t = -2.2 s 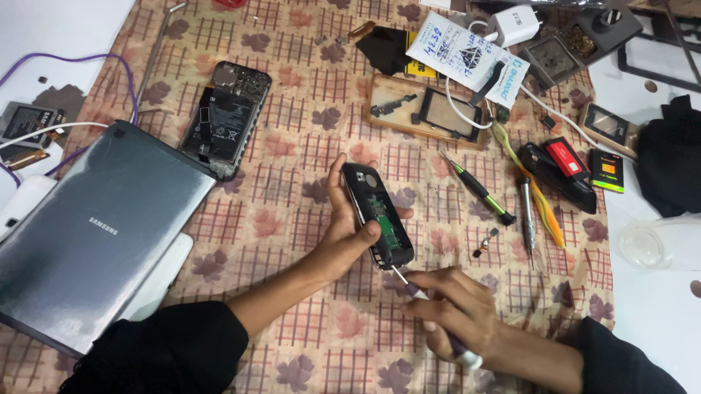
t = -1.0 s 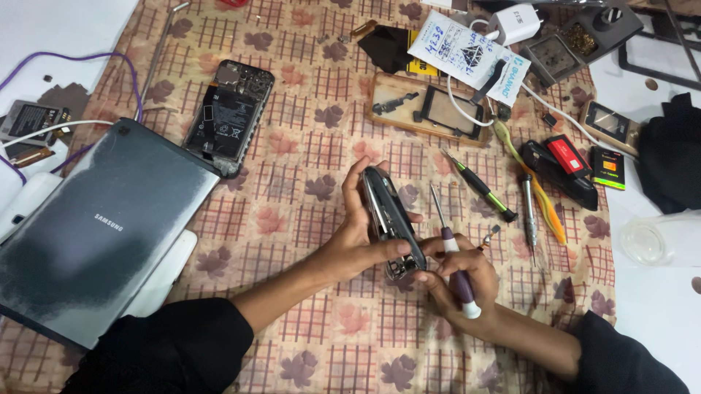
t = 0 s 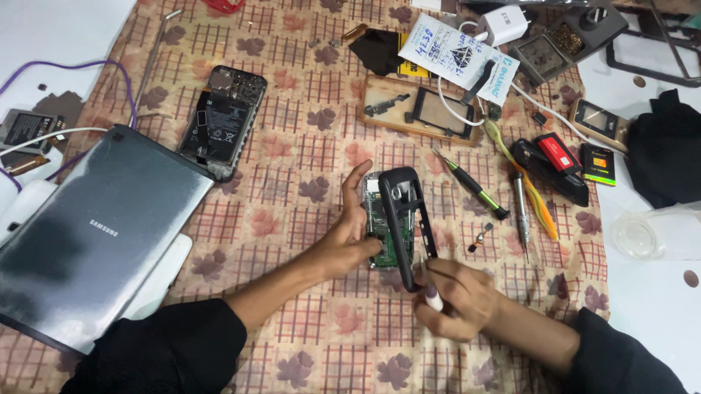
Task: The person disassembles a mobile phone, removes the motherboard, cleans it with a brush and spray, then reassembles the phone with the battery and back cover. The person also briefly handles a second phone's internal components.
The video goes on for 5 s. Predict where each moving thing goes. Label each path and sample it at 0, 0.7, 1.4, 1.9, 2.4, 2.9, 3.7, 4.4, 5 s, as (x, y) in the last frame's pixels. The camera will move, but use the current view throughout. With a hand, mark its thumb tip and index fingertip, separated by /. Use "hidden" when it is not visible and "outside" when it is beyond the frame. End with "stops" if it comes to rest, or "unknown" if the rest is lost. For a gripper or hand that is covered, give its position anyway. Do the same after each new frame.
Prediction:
phone front housing: (378, 219) (388, 219) (399, 222) (403, 226) (402, 231) (398, 224) (400, 223) (390, 215) (379, 210)
black phone rear frame: (409, 228) (508, 156) (527, 163) stops
green motherboard with attached screen: (387, 227) (390, 229) (399, 227) (403, 221) (402, 239) (399, 232) (409, 239) (407, 242) (422, 243)
purple and white screwdriver: (429, 285) (508, 183) (403, 242) (390, 249) (504, 157) (449, 200) (466, 202) (455, 233) (487, 211)
small black speaker with round silver center: hidden (381, 221) (386, 236) (437, 191) (485, 149) (472, 155) stops
left hand: (373, 248)/(363, 162) (377, 245)/(369, 163) (388, 260)/(388, 167) (402, 271)/(390, 173) (393, 257)/(385, 168) (384, 251)/(380, 162) (384, 251)/(379, 167) (395, 228)/(379, 164) (376, 216)/(358, 154)
right hand: (408, 283)/(419, 298) (495, 190)/(495, 180) (416, 262)/(403, 257) (407, 266)/(394, 260) (480, 166)/(494, 154) (430, 231)/(438, 202) (434, 231)/(455, 207) (425, 255)/(442, 246) (453, 234)/(478, 220)

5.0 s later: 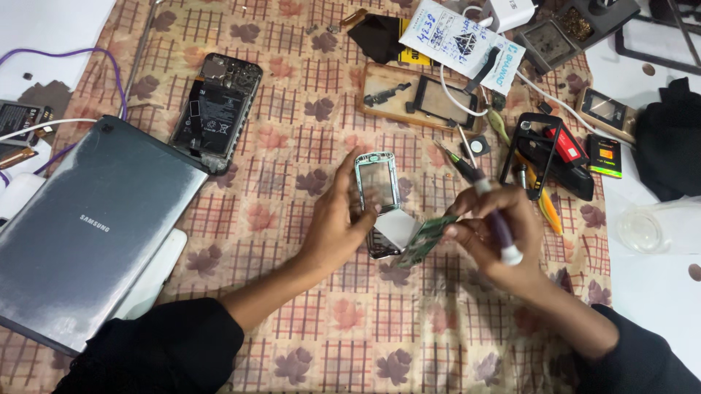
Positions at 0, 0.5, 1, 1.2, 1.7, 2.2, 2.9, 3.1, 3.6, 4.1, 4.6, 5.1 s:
phone front housing: (379, 204) (362, 194) (364, 201) (364, 201) (368, 200) (381, 199) (373, 209) (375, 211) (305, 167) stops
green motherboard with attached screen: (423, 238) (470, 192) (473, 189) (474, 187) (471, 189) (470, 188) (466, 191) (461, 197) (416, 228) (403, 228) (413, 221) (410, 253)
purple and white screwdriver: (490, 206) (549, 167) (554, 163) (554, 164) (552, 164) (548, 164) (542, 163) (536, 168) (479, 192) (480, 217) (458, 186) (449, 180)
phone keypad: (383, 243) (404, 245) (394, 200) (367, 211) (378, 227) (389, 228) (387, 237) (382, 238) (314, 190) stops
left hand: (376, 209)/(357, 146) (402, 262)/(402, 220) (377, 215)/(384, 204) (349, 219)/(367, 211) (367, 239)/(375, 208) (376, 251)/(394, 199) (370, 250)/(377, 228) (375, 249)/(376, 234) (382, 241)/(353, 261) (398, 231)/(406, 220) (396, 256)/(392, 173) (388, 246)/(412, 223)
right hand: (454, 229)/(480, 215) (506, 180)/(542, 154) (512, 179)/(548, 159) (512, 177)/(550, 157) (509, 179)/(542, 159) (506, 180)/(540, 157) (502, 182)/(534, 155) (497, 186)/(528, 158) (448, 215)/(467, 187) (439, 222)/(461, 196) (449, 212)/(455, 165) (462, 291)/(458, 277)

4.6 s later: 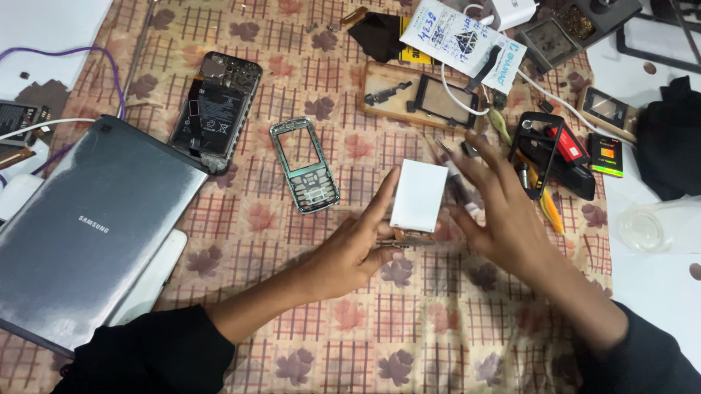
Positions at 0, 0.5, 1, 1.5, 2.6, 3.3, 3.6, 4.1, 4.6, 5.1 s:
green motherboard with attached screen: (413, 219) (410, 251) (411, 267) (409, 256) (387, 223) (414, 254) (436, 263) (421, 285) (419, 294) (436, 281)
left hand: (396, 255)/(392, 171) (388, 244)/(412, 221) (406, 261)/(409, 266) (408, 265)/(409, 254) (386, 233)/(401, 224) (398, 269)/(419, 279) (405, 275)/(410, 244) (400, 279)/(397, 264) (404, 286)/(401, 275) (408, 280)/(405, 270)
right hand: (449, 210)/(455, 162) (463, 290)/(459, 276) (446, 324)/(439, 306) (428, 245)/(435, 217) (557, 153)/(567, 135) (427, 329)/(440, 276) (472, 292)/(472, 274) (492, 264)/(482, 251) (434, 303)/(432, 260) (433, 278)/(442, 226)

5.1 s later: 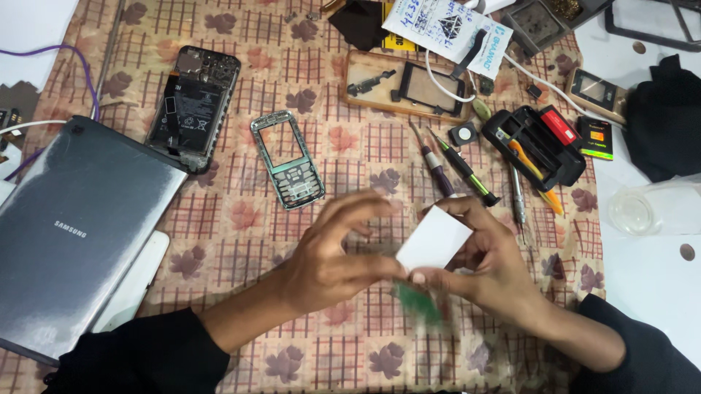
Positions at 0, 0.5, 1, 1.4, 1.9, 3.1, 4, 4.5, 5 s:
green motherboard with attached screen: (424, 274) (401, 252) (378, 231) (374, 223) (375, 219) (365, 219) (367, 214) (364, 209) (372, 215)
yellow-orange toothbrush: (525, 160) (525, 160) (525, 160) (525, 160) (525, 160) (517, 160) (520, 136) (426, 220) (432, 218)
silver metal screwdriver: (517, 199) (517, 199) (517, 199) (516, 203) (538, 195) (478, 184) stops
left hand: (396, 273)/(392, 264) (393, 251)/(386, 230) (370, 225)/(373, 212) (343, 192)/(368, 200) (364, 220)/(371, 203) (353, 209)/(357, 212) (355, 197)/(364, 203) (353, 193)/(361, 197) (360, 203)/(361, 210)
right hand: (421, 270)/(430, 218) (444, 244)/(422, 214) (501, 174)/(497, 157) (518, 187)/(537, 193) (539, 182)/(544, 184) (508, 168)/(509, 158) (512, 146)/(525, 142) (440, 219)/(415, 208) (438, 225)/(414, 214)

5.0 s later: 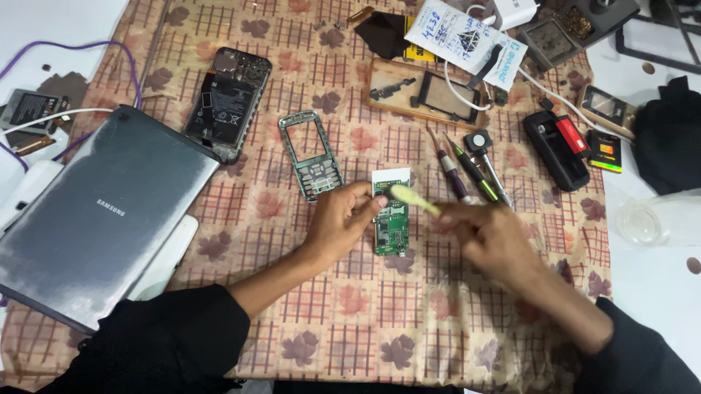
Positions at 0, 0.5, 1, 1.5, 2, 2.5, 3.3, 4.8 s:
yellow-orange toothbrush: (451, 218) (447, 223) (440, 247) (448, 244) (444, 245) (443, 258) (454, 229) (440, 207)
left hand: (381, 202)/(381, 209) (375, 195)/(377, 201) (377, 196)/(378, 202) (373, 188)/(379, 195) (380, 195)/(377, 206) (377, 193)/(375, 205) (377, 197)/(375, 205) (385, 233)/(379, 182)
right hand: (454, 228)/(431, 216) (449, 227)/(431, 216) (446, 245)/(423, 238) (440, 246)/(435, 250) (447, 238)/(435, 235) (436, 248)/(418, 249) (448, 233)/(436, 234) (444, 210)/(430, 212)

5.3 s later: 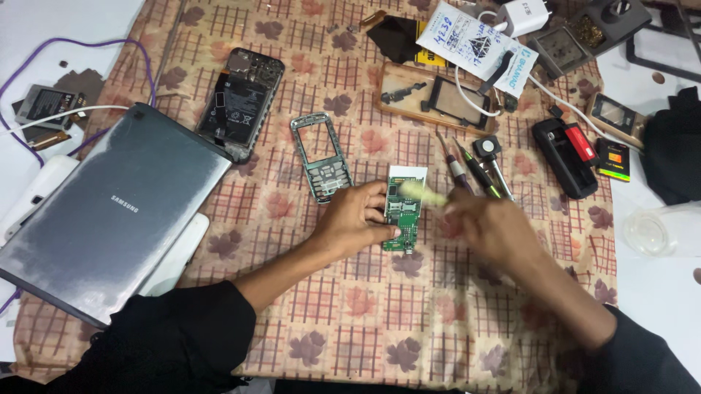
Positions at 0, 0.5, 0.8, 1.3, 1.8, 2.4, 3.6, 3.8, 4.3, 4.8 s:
yellow-orange toothbrush: (462, 206) (468, 219) (474, 207) (477, 199) (468, 212) (450, 240) (469, 225) (468, 222) (476, 206) (467, 197)
left hand: (394, 232)/(383, 182) (395, 228)/(388, 184) (394, 228)/(387, 184) (392, 227)/(395, 189) (395, 226)/(386, 184) (391, 207)/(390, 190) (392, 206)/(393, 192) (388, 207)/(384, 187) stops
right hand: (452, 215)/(445, 213) (460, 221)/(450, 222) (464, 217)/(459, 227) (472, 210)/(460, 207) (460, 223)/(454, 228) (444, 236)/(435, 236) (462, 227)/(454, 229) (460, 237)/(452, 236) (470, 214)/(460, 217) (459, 197)/(452, 205)

